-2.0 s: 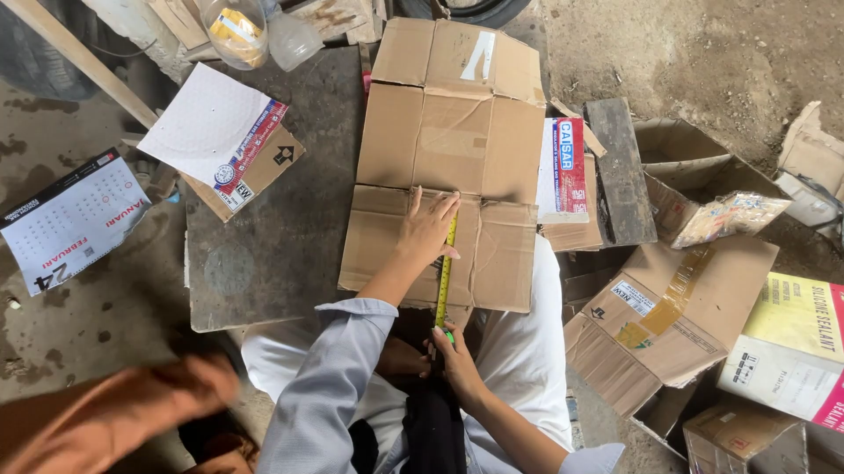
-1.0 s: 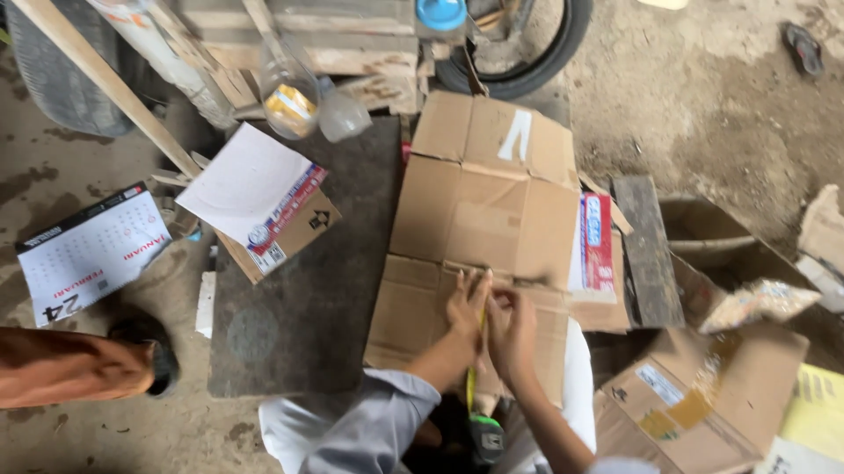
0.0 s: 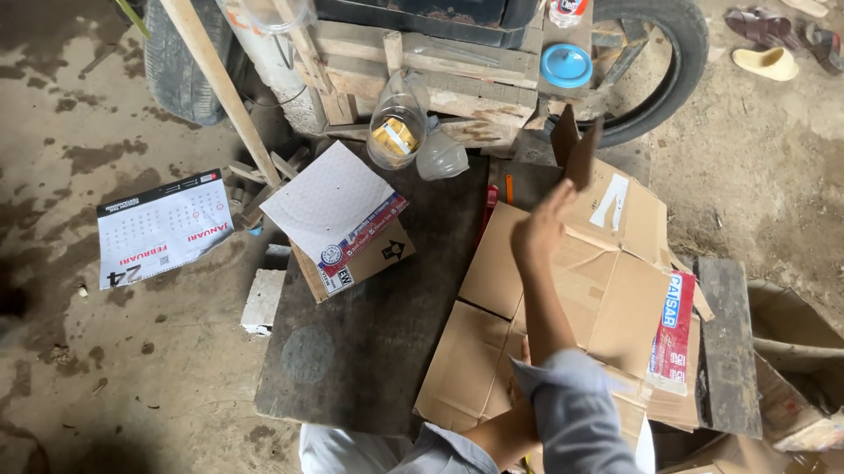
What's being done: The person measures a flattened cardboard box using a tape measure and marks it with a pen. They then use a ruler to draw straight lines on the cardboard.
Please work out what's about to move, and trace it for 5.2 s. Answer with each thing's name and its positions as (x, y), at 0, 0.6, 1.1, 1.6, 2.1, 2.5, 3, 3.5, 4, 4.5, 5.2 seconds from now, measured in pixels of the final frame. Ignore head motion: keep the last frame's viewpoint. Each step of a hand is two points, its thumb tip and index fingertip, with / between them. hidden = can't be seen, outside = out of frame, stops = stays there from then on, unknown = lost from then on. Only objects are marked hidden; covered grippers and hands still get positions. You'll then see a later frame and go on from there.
flattened brown cardboard box: (554, 300) (560, 321) (564, 310) stops
green and black tape measure with yellow blade: hidden (526, 473) outside outside outside outside outside outside outside outside outside
silver pen: hidden hidden hidden hidden (633, 365) outside outside outside outside (622, 403) (615, 342)
left hand: (552, 390)/(552, 353) (525, 395)/(562, 351) (540, 377)/(562, 344) (537, 389)/(559, 349) (533, 394)/(561, 366) (522, 445)/(563, 349) (531, 451)/(564, 354) (533, 449)/(566, 351) (532, 423)/(566, 353) (513, 417)/(566, 358) (498, 394)/(568, 358)
right hand: (534, 235)/(570, 186) (599, 206)/(564, 224) (552, 251)/(547, 250) (519, 267)/(512, 272) (637, 376)/(634, 363) outside outside outside outside/(575, 473) (596, 387)/(599, 381) (571, 337)/(582, 334)

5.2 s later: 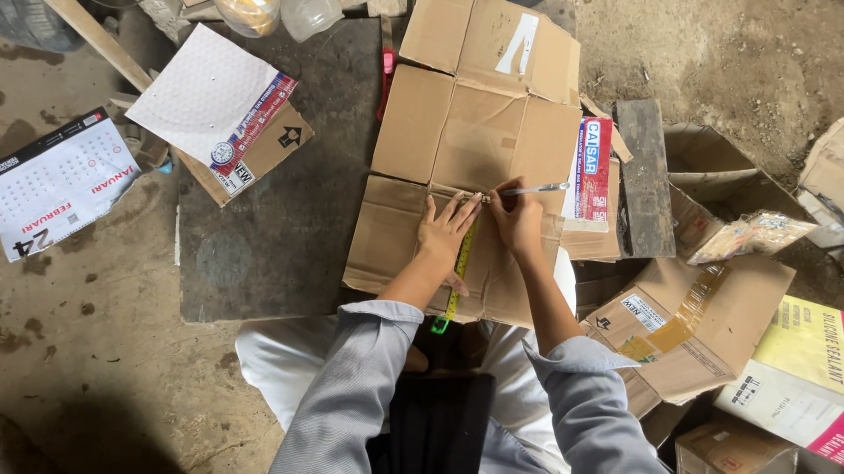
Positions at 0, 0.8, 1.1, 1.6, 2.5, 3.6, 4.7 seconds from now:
flattened brown cardboard box: (472, 158) (472, 158) (472, 158) (472, 158) (472, 158) (487, 172) (467, 196)
green and black tape measure with yellow blade: (439, 327) (439, 333) (438, 327) (441, 327) (443, 333) (480, 352) (549, 260)
silver pen: (530, 190) (512, 326) (511, 329) (509, 330) (465, 340) (483, 389) hidden
left hand: (424, 259)/(484, 210) (452, 236)/(486, 206) (458, 268)/(483, 210) (460, 287)/(481, 210) (467, 297)/(481, 209) (401, 219)/(364, 218) (378, 178)/(356, 185)
right hand: (490, 194)/(499, 189) (461, 319)/(471, 313) (463, 319)/(474, 315) (465, 319)/(473, 316) (422, 337)/(441, 331) (468, 363)/(484, 364) (566, 251)/(554, 255)

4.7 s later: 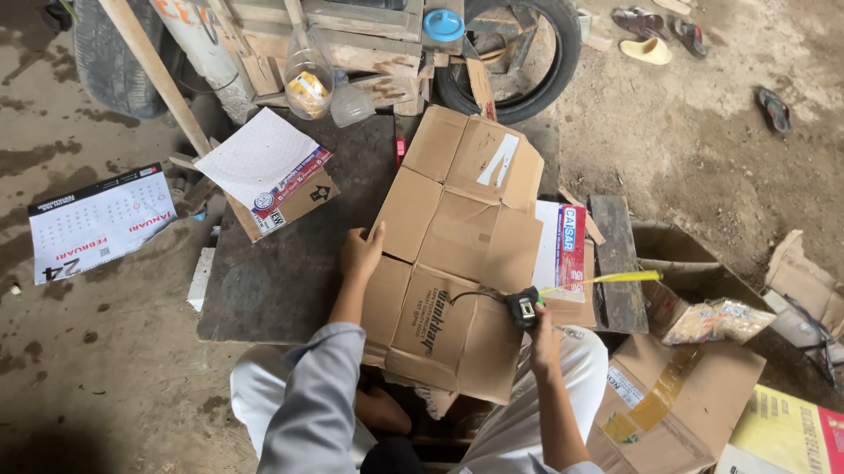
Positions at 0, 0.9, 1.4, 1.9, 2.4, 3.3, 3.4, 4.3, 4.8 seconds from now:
flattened brown cardboard box: (456, 250) (496, 219) (420, 245) (470, 211) (426, 234) (417, 251) stops
green and black tape measure with yellow blade: (524, 308) (592, 313) (515, 237) (646, 207) (517, 209) (487, 376) (462, 389) (422, 381) (426, 385)
silver pen: hidden (600, 394) (532, 270) (685, 283) (539, 240) (548, 367) (515, 373) (431, 416) (429, 418)
left hand: (383, 224)/(364, 232) (338, 256)/(338, 263) (361, 211)/(331, 200) (408, 208)/(311, 92) (363, 225)/(301, 167) (415, 309)/(416, 293) (406, 286)/(415, 281) (403, 256)/(385, 248) (398, 248)/(381, 241)
right hand: (537, 298)/(530, 306) (609, 328)/(597, 325) (527, 237)/(529, 236) (667, 202)/(654, 194) (523, 207)/(528, 210) (497, 356)/(467, 368) (469, 369)/(460, 394) (412, 381)/(440, 388) (414, 384)/(443, 396)

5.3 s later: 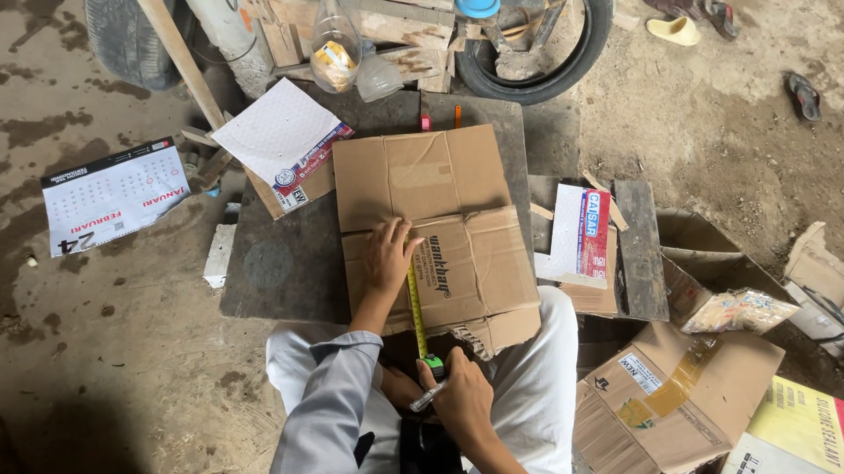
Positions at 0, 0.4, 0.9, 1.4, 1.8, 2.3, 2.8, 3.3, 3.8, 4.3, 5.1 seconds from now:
green and black tape measure with yellow blade: (434, 369) (431, 367) (425, 365) (418, 351) (416, 348) (412, 344) (415, 338) (418, 335) (415, 334) (412, 341) (415, 343)
silver pen: (430, 395) (428, 389) (417, 395) (468, 338) (463, 333) (464, 335) (489, 294) (438, 204) (432, 205) (433, 208) (420, 378)
left hand: (422, 239)/(408, 224) (413, 247)/(405, 223) (423, 304)/(404, 223) (426, 303)/(405, 225) (426, 301)/(405, 225) (426, 303)/(405, 225) (426, 302)/(404, 230) (425, 303)/(401, 238) (423, 300)/(400, 238) (423, 300)/(397, 245) (423, 303)/(403, 229)
right hand: (420, 365)/(450, 374) (419, 364)/(448, 372) (414, 374)/(444, 376) (430, 328)/(436, 318) (422, 329)/(431, 326) (423, 330)/(433, 327) (444, 283)/(445, 287) (409, 217)/(419, 212) (407, 217)/(416, 213) (407, 218)/(416, 213) (407, 365)/(437, 331)

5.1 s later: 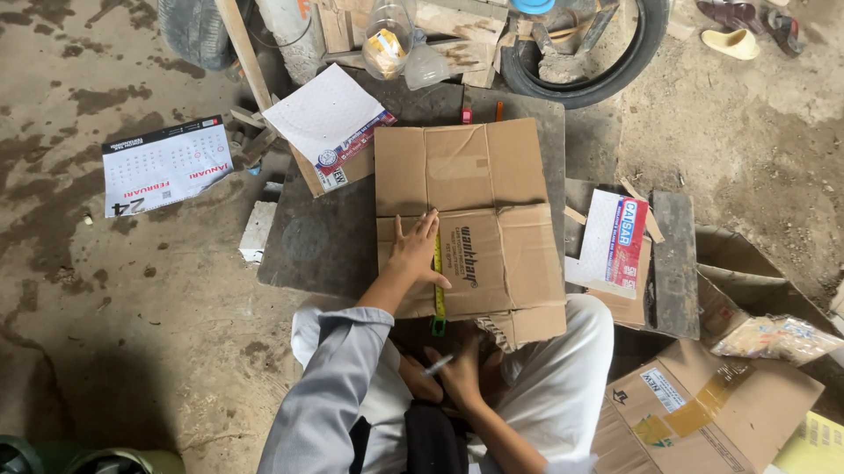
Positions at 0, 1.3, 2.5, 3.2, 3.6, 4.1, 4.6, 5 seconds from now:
green and black tape measure with yellow blade: (438, 329) (606, 372) (475, 269) (483, 280) stops
silver pen: (439, 363) (629, 394) (468, 263) (483, 278) (488, 297) stops
left hand: (449, 291)/(436, 217) (442, 139)/(432, 143) (412, 176)/(411, 158) (421, 187)/(414, 164) (418, 189)/(417, 169) (421, 190)/(417, 168) (454, 216)/(415, 167) (453, 222)/(416, 168)
right hand: (428, 349)/(460, 320) (588, 380)/(604, 362) (460, 271)/(482, 260) (469, 292)/(492, 275) (474, 301)/(497, 291) (472, 296)/(495, 286) stops

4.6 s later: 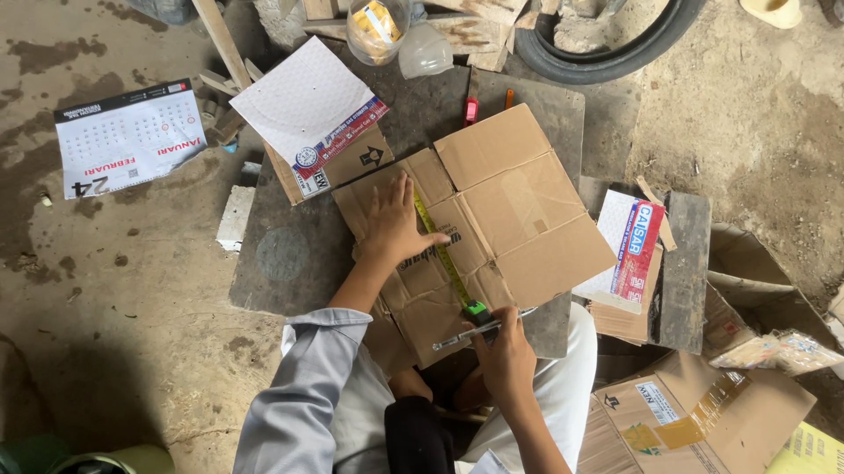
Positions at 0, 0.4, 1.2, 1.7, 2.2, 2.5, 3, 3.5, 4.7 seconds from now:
green and black tape measure with yellow blade: (481, 319) (481, 319) (480, 322) (471, 296) (471, 302) (471, 302) (470, 300) (476, 301) (483, 324)
silver pen: (483, 329) (482, 330) (482, 329) (472, 306) (471, 313) (471, 312) (472, 312) (477, 314) (486, 337)
left hand: (450, 238)/(407, 177) (449, 244)/(408, 179) (450, 244)/(409, 184) (438, 212)/(403, 168) (446, 227)/(404, 168) (446, 231)/(404, 168) (448, 233)/(404, 168) (449, 224)/(399, 169) (453, 246)/(415, 189)
right hand: (468, 329)/(496, 322) (468, 329)/(496, 323) (464, 328)/(494, 325) (459, 307)/(487, 297) (461, 317)/(486, 303) (462, 319)/(487, 302) (458, 312)/(487, 301) (463, 307)/(492, 300) (466, 334)/(499, 324)

